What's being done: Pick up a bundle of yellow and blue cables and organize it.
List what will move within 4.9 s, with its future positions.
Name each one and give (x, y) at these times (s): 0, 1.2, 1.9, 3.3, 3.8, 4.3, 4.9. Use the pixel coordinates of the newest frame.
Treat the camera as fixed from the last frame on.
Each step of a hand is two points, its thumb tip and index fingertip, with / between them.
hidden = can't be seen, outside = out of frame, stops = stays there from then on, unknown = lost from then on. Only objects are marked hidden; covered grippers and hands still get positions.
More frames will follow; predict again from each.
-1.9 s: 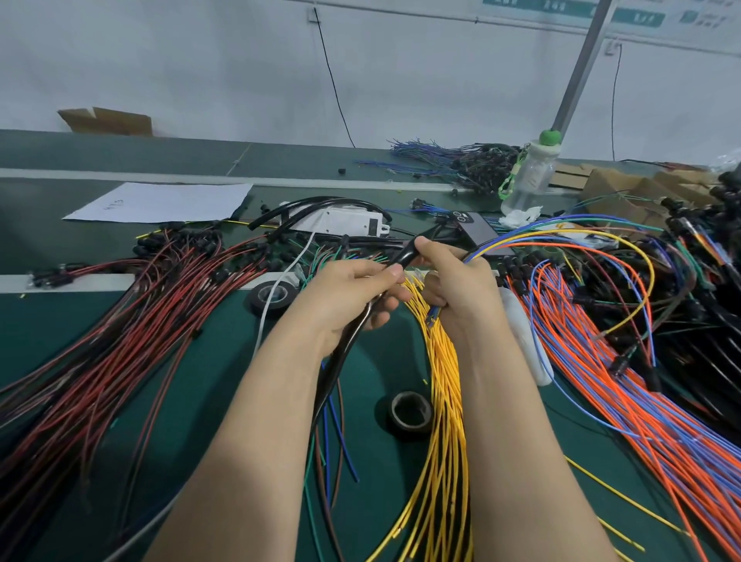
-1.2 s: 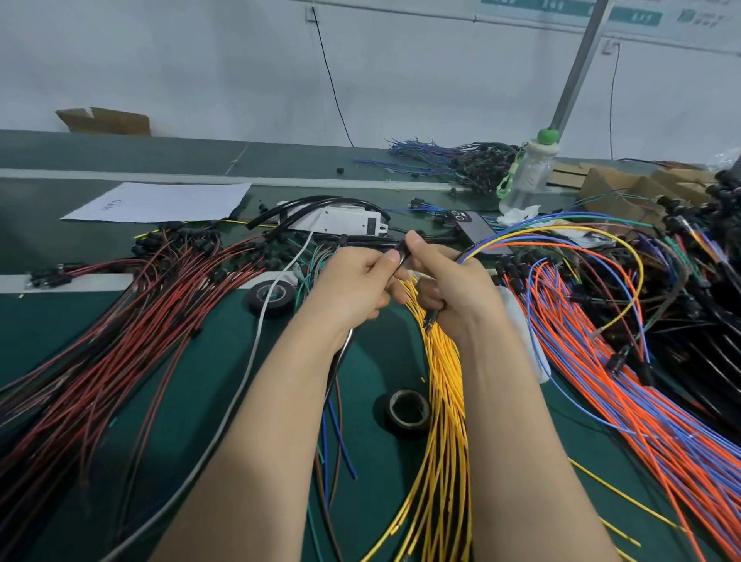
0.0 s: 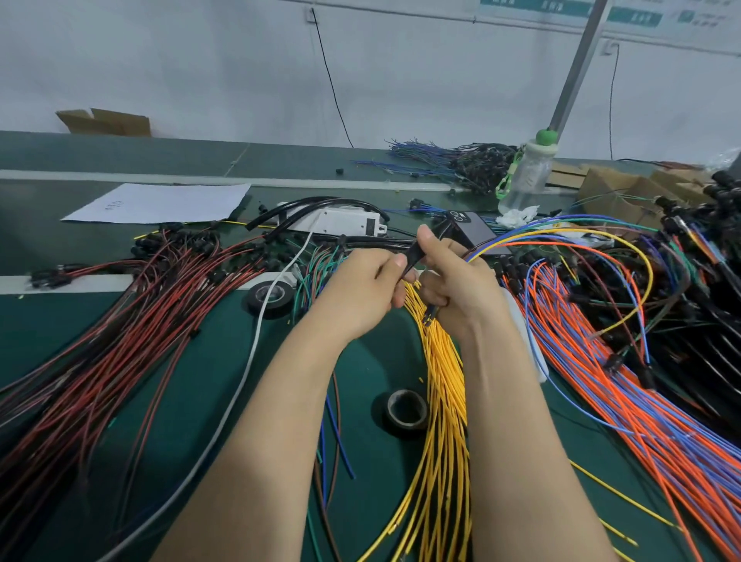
black cable sleeve: (412, 255) (399, 284) (392, 279) (279, 261) (271, 232) (307, 280) (341, 286)
bundle of yellow, blue and orange wires: (558, 229) (602, 248) (604, 247) (581, 243) (555, 229) (584, 235) (609, 261)
left hand: (397, 252)/(410, 284) (388, 280)/(393, 316) (380, 278)/(382, 308) (364, 235)/(379, 243) (400, 253)/(407, 253) (392, 251)/(391, 256) (419, 268)/(414, 274)
right hand: (419, 233)/(436, 256) (457, 238)/(445, 250) (470, 243)/(468, 251) (454, 228)/(452, 255) (409, 237)/(416, 262) (485, 216)/(475, 245) (555, 227)/(529, 237)

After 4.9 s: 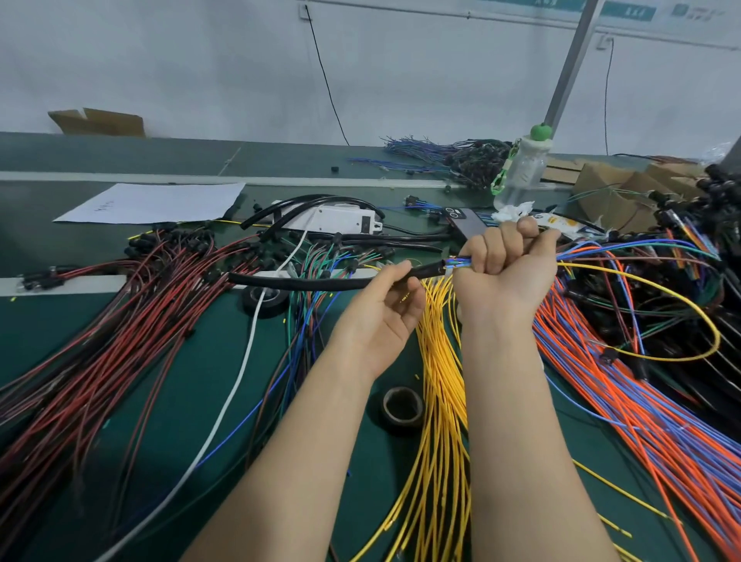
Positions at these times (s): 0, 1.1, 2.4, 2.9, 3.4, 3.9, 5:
black cable sleeve: (336, 284) (303, 267) (319, 267) (341, 281) (315, 265) (299, 263) (223, 240)
bundle of yellow, blue and orange wires: (602, 255) (604, 254) (608, 246) (607, 243) (614, 236) (621, 238) (467, 251)
left hand: (413, 265)/(409, 270) (429, 267)/(432, 260) (426, 255)/(440, 254) (432, 257)/(430, 263) (430, 252)/(440, 252) (436, 252)/(441, 248) (356, 242)/(362, 245)
right hand: (549, 222)/(522, 232) (551, 224)/(522, 230) (561, 208)/(525, 217) (563, 205)/(522, 215) (569, 193)/(521, 211) (578, 194)/(530, 212) (504, 219)/(480, 244)

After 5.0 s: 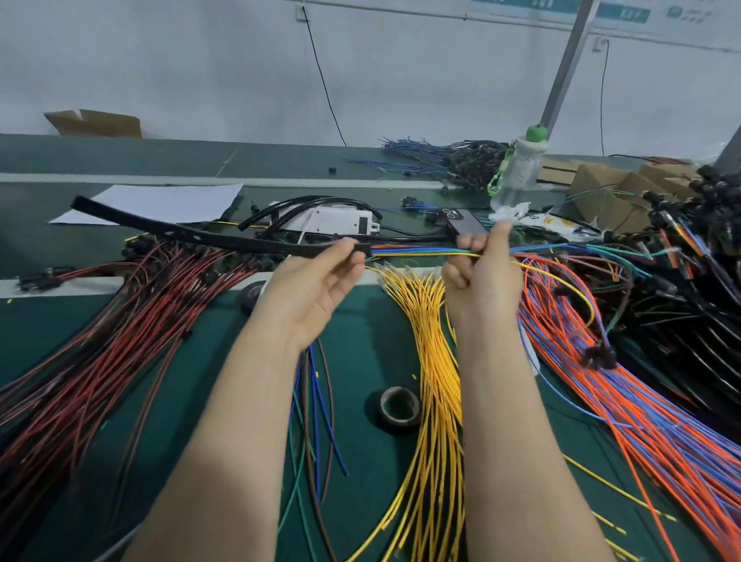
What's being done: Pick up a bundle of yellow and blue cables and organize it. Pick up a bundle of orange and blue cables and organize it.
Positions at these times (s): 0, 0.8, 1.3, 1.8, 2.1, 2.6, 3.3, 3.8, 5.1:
black cable sleeve: (220, 241) (242, 267) (259, 268) (261, 253) (234, 235) (224, 235) (217, 246) (235, 247) hidden
bundle of yellow, blue and orange wires: (463, 251) (428, 244) (422, 238) (425, 240) (437, 245) (422, 222) (399, 218) (415, 238) hidden
left hand: (353, 243)/(359, 246) (373, 235)/(378, 236) (377, 231)/(385, 233) (384, 228)/(393, 234) (379, 220)/(386, 214) (318, 202)/(336, 209) (322, 206)/(344, 213) (352, 219)/(381, 228) (669, 320)/(640, 316)
right hand: (499, 219)/(476, 245) (474, 210)/(447, 222) (475, 202)/(451, 228) (457, 200)/(417, 227) (458, 215)/(421, 214) (477, 204)/(449, 216) (418, 188)/(380, 199) (419, 216)/(393, 219) (681, 374)/(673, 350)

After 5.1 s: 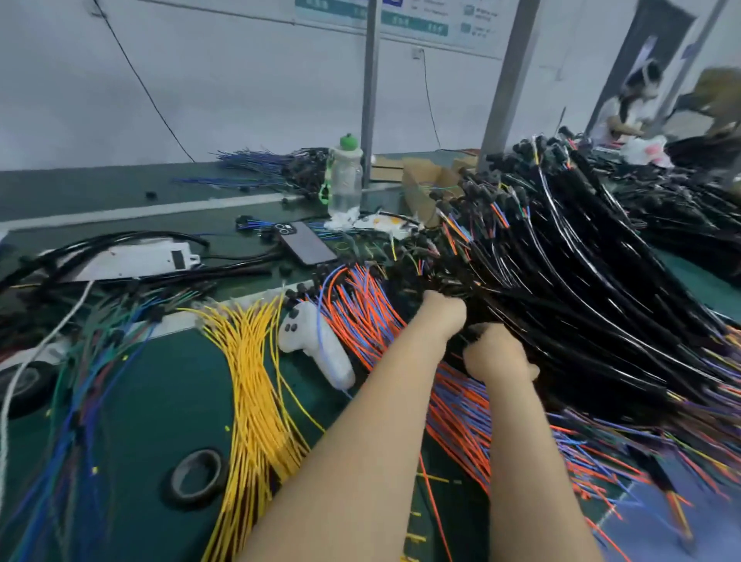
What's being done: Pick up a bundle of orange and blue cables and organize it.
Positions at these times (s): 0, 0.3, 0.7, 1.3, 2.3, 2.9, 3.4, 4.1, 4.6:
bundle of blue, green and mixed-color wires: hidden hidden hidden (112, 445) (143, 446) (136, 449) (138, 451) (125, 463) (129, 470)
left hand: (453, 303)/(440, 301) (458, 297)/(450, 311) (273, 249)/(288, 255) outside (148, 336)/(170, 348) (138, 339)/(156, 351) (146, 339)/(164, 347) (143, 340)/(159, 351) (152, 346)/(155, 356)
right hand: (467, 346)/(465, 325) (463, 315)/(463, 305) (276, 281)/(266, 281) (76, 393)/(105, 357) (153, 325)/(152, 334) (161, 323)/(159, 337) (157, 320)/(157, 337) (159, 305)/(174, 311) (179, 312)/(181, 322)

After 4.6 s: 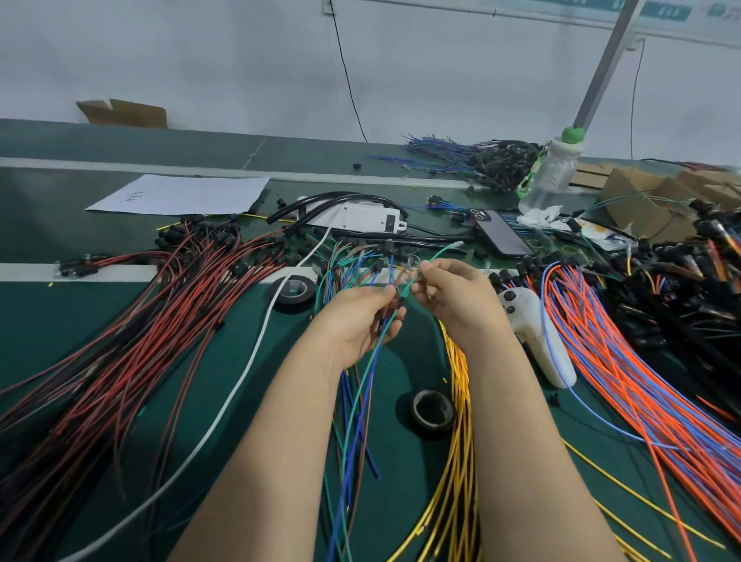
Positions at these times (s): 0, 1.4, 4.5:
left hand: (395, 288)/(402, 297) (395, 272)/(409, 288) (379, 216)/(385, 220)
right hand: (419, 265)/(425, 273) (407, 259)/(401, 275) (450, 312)/(475, 318)

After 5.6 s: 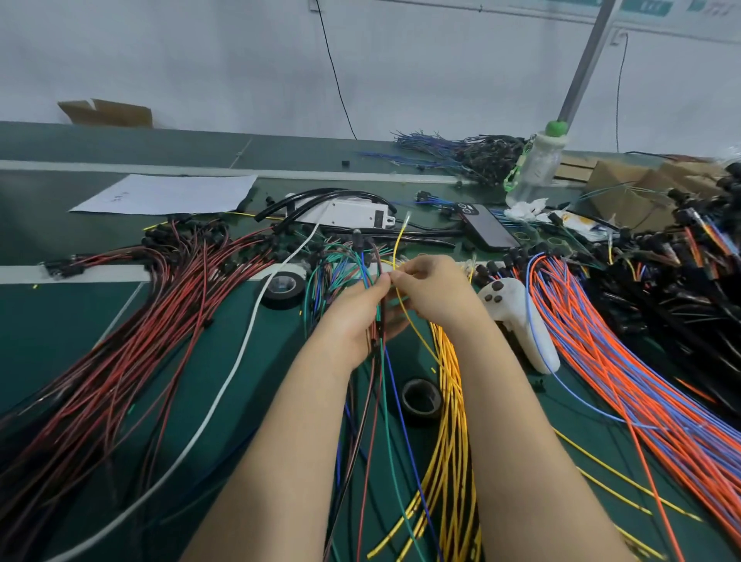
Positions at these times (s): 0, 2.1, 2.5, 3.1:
bundle of blue, green and mixed-color wires: (383, 382) hidden (459, 362) (455, 367)
right hand: (391, 268)/(388, 278) (509, 242)/(499, 252) (520, 270)/(514, 276) (479, 236)/(472, 229)

